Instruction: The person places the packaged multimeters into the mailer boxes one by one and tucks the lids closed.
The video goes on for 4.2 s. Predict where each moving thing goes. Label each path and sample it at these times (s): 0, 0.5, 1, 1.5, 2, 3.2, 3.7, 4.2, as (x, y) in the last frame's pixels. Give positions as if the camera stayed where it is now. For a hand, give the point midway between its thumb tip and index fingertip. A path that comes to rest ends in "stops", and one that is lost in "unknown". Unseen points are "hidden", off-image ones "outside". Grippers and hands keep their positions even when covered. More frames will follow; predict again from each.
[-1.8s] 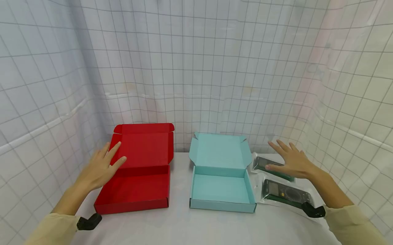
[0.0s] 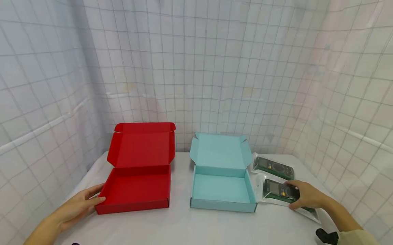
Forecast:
packaged green multimeter: (289, 195) (289, 194) (290, 189) (284, 179) (278, 173) (245, 165) (230, 167) (217, 167)
right hand: (280, 195) (282, 194) (284, 189) (277, 179) (270, 173) (238, 166) (224, 166) (210, 167)

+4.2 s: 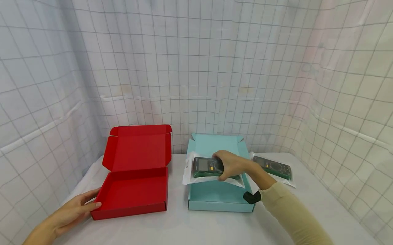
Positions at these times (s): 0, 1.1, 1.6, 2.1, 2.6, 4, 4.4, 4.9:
packaged green multimeter: (214, 168) (183, 173) (173, 175) (161, 178) (152, 181) (134, 192) stops
right hand: (207, 168) (178, 173) (168, 176) (159, 177) (149, 180) (131, 193) (131, 194) (134, 190)

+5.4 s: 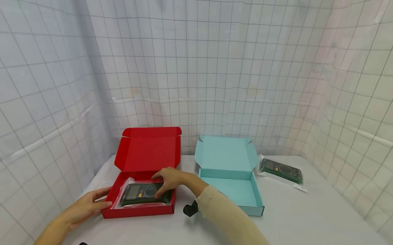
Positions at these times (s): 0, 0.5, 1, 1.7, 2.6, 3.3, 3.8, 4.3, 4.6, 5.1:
red mailer box: (145, 176) (145, 176) (145, 176) (145, 176) (145, 177) (145, 176) (143, 176) (141, 177) (138, 180) (137, 184)
left hand: (106, 194) (102, 171) (106, 155) (115, 154) (115, 158) (114, 162) (112, 164) (111, 167) (110, 171) (110, 174)
right hand: (148, 187) (160, 165) (173, 152) (170, 151) (168, 154) (169, 154) (165, 160) (165, 164) (165, 167) (164, 172)

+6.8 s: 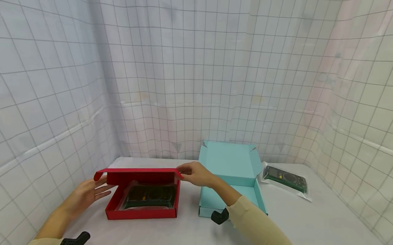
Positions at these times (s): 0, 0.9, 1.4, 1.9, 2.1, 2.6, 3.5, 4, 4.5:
red mailer box: (142, 185) (142, 187) (143, 190) (143, 193) (143, 194) (143, 195) (144, 196) (144, 197) (145, 200)
left hand: (100, 178) (99, 180) (101, 183) (103, 187) (103, 188) (103, 191) (105, 193) (107, 194) (108, 196)
right hand: (169, 173) (167, 177) (168, 181) (168, 186) (168, 188) (168, 192) (169, 195) (169, 197) (167, 197)

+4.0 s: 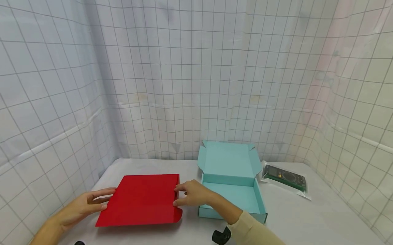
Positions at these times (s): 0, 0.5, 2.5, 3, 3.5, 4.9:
right hand: (168, 198) (166, 199) (150, 204) (150, 204) (150, 203) (162, 202)

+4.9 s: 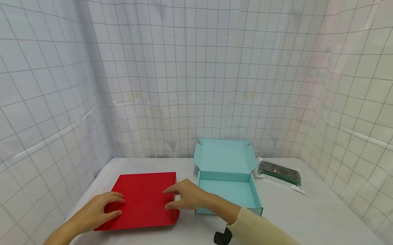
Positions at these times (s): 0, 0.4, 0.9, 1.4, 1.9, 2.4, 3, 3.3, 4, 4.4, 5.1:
left hand: (119, 207) (119, 208) (119, 209) (118, 209) (118, 210) (118, 209) (118, 210) (114, 205) (99, 209) stops
right hand: (158, 200) (168, 212) (168, 219) (167, 220) (165, 219) (162, 219) (164, 213) (156, 208) stops

